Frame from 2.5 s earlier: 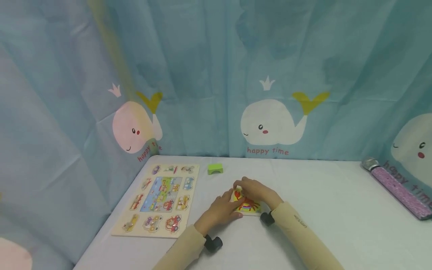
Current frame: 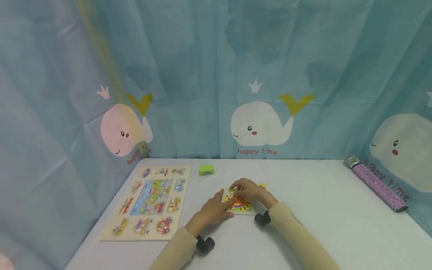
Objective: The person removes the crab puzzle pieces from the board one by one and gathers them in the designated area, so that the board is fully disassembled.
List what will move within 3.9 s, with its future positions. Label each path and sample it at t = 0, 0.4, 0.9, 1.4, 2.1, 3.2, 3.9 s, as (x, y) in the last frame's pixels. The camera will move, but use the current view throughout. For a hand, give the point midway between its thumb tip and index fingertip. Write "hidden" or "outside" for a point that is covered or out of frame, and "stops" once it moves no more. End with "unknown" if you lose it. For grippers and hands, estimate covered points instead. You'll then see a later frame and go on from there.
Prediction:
yellow crab eyes puzzle piece: (236, 192) (237, 190) (237, 190) (237, 191) (247, 185) (273, 186) (275, 187)
right hand: (229, 194) (229, 196) (229, 195) (230, 194) (245, 182) (271, 183) (238, 197)

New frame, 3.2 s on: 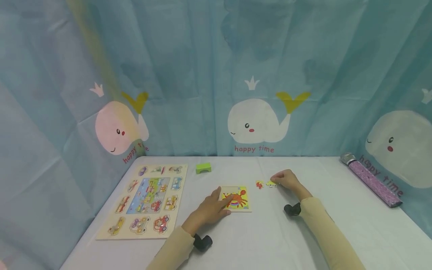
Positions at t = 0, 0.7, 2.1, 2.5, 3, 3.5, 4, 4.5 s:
red crab claw corner puzzle piece: (243, 191) (242, 191) (243, 190) (260, 179) (287, 182) stops
right hand: (268, 181) (235, 195) (240, 186) (258, 174) (286, 179) (283, 181) (278, 178) (228, 193)

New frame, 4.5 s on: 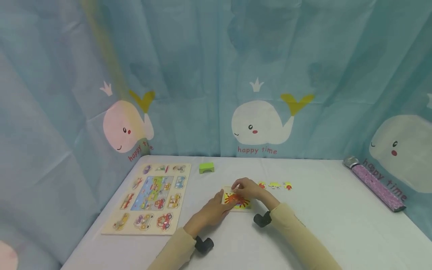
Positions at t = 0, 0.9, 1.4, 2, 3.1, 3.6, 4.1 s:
orange and yellow crab side puzzle piece: (229, 197) (228, 197) (228, 197) (229, 197) (241, 188) (264, 196) (265, 198)
right hand: (230, 192) (223, 197) (224, 197) (224, 197) (238, 186) (261, 193) (261, 196)

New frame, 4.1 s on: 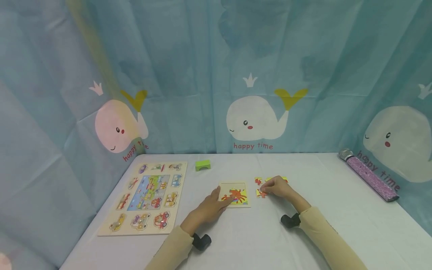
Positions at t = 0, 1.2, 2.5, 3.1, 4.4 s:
orange crab body puzzle piece: (236, 194) (235, 193) (237, 191) (263, 182) (276, 193)
right hand: (258, 192) (228, 192) (235, 188) (265, 183) (268, 188)

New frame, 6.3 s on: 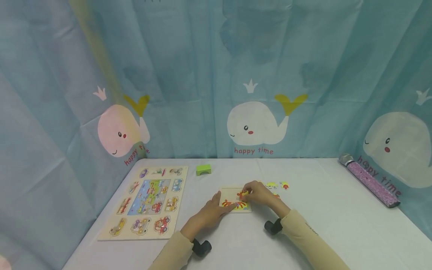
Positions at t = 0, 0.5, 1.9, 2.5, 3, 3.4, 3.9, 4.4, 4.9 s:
orange and yellow crab side puzzle piece: (242, 197) (265, 185) (288, 199) stops
red crab legs corner puzzle piece: (226, 204) (226, 204) (226, 204) (226, 204) (226, 205) (225, 205) (226, 204) (232, 203) (258, 208)
left hand: (228, 211) (227, 211) (217, 206) stops
right hand: (239, 199) (263, 186) (289, 195) (229, 198) (223, 205) (222, 206) (224, 203) (230, 203) (257, 208)

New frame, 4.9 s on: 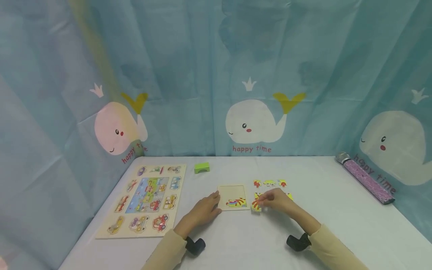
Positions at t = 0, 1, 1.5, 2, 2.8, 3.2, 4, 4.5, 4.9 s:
striped crab belly puzzle piece: (232, 204) (232, 204) (232, 204) (232, 204) (232, 204) (233, 203) (241, 199) (274, 203) (278, 209)
right hand: (255, 205) (255, 203) (232, 205) (231, 207) (231, 206) (231, 205) (241, 199) (274, 203) (280, 210)

